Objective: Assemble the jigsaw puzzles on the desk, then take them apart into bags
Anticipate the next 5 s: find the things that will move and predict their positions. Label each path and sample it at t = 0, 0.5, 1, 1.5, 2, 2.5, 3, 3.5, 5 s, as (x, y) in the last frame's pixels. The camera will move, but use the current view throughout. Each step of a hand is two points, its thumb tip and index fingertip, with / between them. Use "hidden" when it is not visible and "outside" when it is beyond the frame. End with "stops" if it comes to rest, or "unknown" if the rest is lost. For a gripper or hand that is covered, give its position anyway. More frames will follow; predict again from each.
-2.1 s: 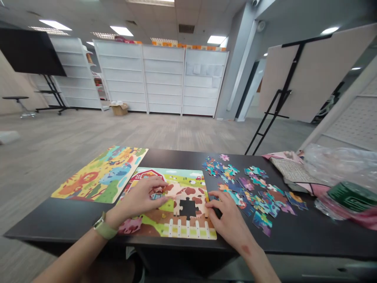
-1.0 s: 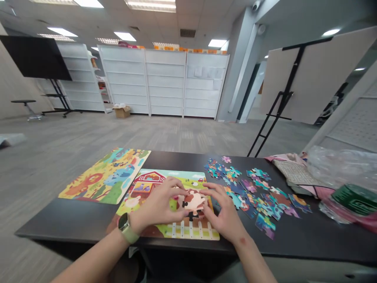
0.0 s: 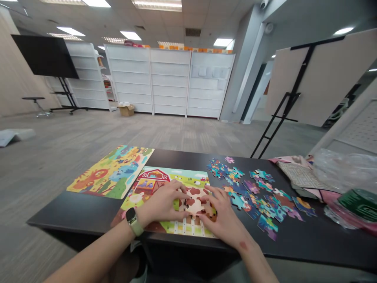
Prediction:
left hand: (188, 215)/(191, 205) (189, 216)/(191, 204) (188, 216)/(190, 205) (189, 214)/(190, 204) (188, 214)/(190, 202) (190, 219)/(192, 194) (213, 255)/(209, 207) (213, 252)/(210, 209) (163, 188)/(165, 188)
right hand: (204, 213)/(200, 203) (202, 213)/(199, 203) (204, 212)/(200, 204) (202, 213)/(199, 202) (200, 213)/(198, 201) (199, 213)/(201, 192) (217, 196)/(210, 183) (212, 198)/(204, 191) (206, 203)/(199, 200)

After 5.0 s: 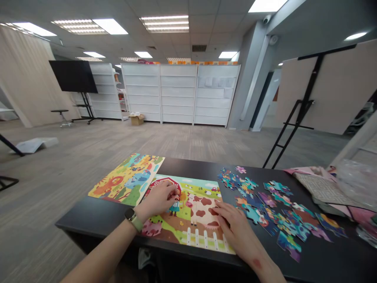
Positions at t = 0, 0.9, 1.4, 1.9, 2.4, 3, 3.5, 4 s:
farm jigsaw puzzle: (183, 211) (183, 210) (195, 210) (198, 202) (182, 192) (178, 187) stops
left hand: (175, 197)/(177, 197) (179, 214)/(181, 202) (202, 227)/(194, 201) (210, 205)/(198, 186) (183, 205)/(184, 183) (177, 195)/(178, 179) (160, 171)/(163, 167) (156, 184)/(156, 176)
right hand: (219, 215)/(211, 211) (219, 215)/(211, 211) (226, 213)/(225, 225) (223, 234)/(216, 232) (227, 221)/(223, 214) (225, 223)/(222, 214) (224, 223)/(221, 214) (223, 225)/(220, 214)

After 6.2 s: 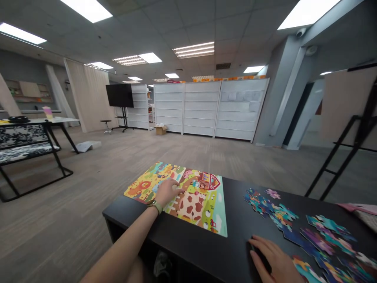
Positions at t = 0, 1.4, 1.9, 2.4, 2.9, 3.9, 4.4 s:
blue puzzle piece with yellow streak: hidden (321, 271) (320, 251) (303, 247) (298, 245) stops
light turquoise puzzle piece: hidden (336, 281) (360, 264) hidden hidden hidden hidden
orange puzzle piece: hidden hidden (320, 267) (302, 258) (308, 257) (321, 256) (321, 256)
left hand: (183, 189)/(180, 186) (301, 279)/(307, 255) (306, 260)/(311, 248) (286, 261)/(310, 248) (265, 224)/(269, 211) (260, 220)/(259, 214) (265, 226)/(261, 218)
right hand: (252, 253)/(248, 242) outside/(325, 274) (369, 276)/(340, 241) (303, 264)/(291, 252) (322, 264)/(301, 250) outside/(369, 253) outside/(337, 260)

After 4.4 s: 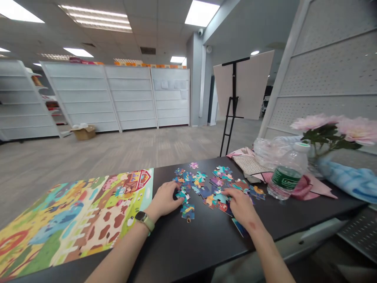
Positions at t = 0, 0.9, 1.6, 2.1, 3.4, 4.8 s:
left hand: (182, 198)/(181, 192) (176, 190)/(173, 188) (176, 188)/(181, 179) (179, 191)/(184, 187) (197, 211)/(200, 204) (185, 199)/(187, 198)
right hand: (234, 199)/(222, 194) (226, 193)/(224, 189) (216, 202)/(209, 201) (201, 213)/(193, 212) (202, 205)/(200, 197) (210, 212)/(199, 203)

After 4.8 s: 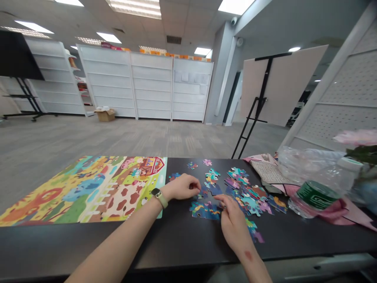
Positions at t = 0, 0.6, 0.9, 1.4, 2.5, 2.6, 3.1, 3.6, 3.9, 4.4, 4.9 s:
orange puzzle piece: (228, 200) (228, 200) (228, 200) (228, 200) (226, 198) (225, 203) (179, 228) stops
green and purple puzzle piece: (254, 230) (254, 230) (254, 230) (254, 230) (254, 230) (254, 230) (254, 230) (249, 227) (239, 224) (234, 220) (230, 221)
dark blue puzzle piece: (174, 178) (174, 178) (174, 178) (174, 178) (174, 178) (174, 178) (174, 178) (174, 178) (174, 178) (179, 178) (183, 175)
left hand: (198, 193)/(200, 193) (196, 190)/(201, 186) (192, 190)/(202, 184) (198, 197)/(204, 184) (195, 182)/(188, 175) (196, 182)/(190, 174) (194, 183)/(195, 180) (178, 174)/(183, 171) (179, 172)/(182, 173) (180, 184)/(180, 174) (181, 182)/(187, 170)
right hand: (224, 212)/(212, 200) (226, 212)/(219, 196) (223, 215)/(212, 201) (212, 212)/(202, 210) (235, 201)/(228, 200) (233, 202)/(227, 201) (185, 237)/(179, 244) (246, 220)/(245, 216) (235, 216)/(234, 211) (230, 207)/(227, 206) (225, 209)/(222, 208)

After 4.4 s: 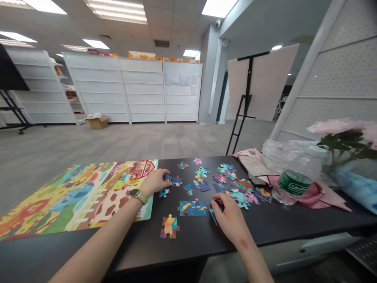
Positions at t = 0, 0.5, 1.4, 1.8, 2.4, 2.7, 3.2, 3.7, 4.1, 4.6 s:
orange puzzle piece: (170, 226) (170, 226) (167, 228) (168, 229) (177, 219) (176, 221) stops
green and purple puzzle piece: (216, 213) (212, 214) (210, 217) stops
dark blue puzzle piece: (168, 178) (170, 175) (172, 209) (170, 212) (173, 206) stops
teal and white puzzle piece: (164, 192) (164, 192) hidden hidden (164, 189) (166, 190) (170, 163) (171, 181) (165, 207) (166, 206)
left hand: (170, 184)/(170, 175) (170, 182)/(175, 170) (170, 216)/(176, 204) (169, 217)/(172, 202) (161, 199)/(165, 185) (165, 192)/(167, 185) (170, 171)/(168, 162) (167, 185)/(169, 178) (163, 204)/(165, 201) (165, 205)/(167, 200)
right hand: (215, 202)/(213, 201) (209, 204)/(208, 203) (175, 239)/(169, 235) (170, 241)/(171, 234) (178, 225)/(175, 216) (179, 226)/(175, 219) (180, 227)/(175, 222) stops

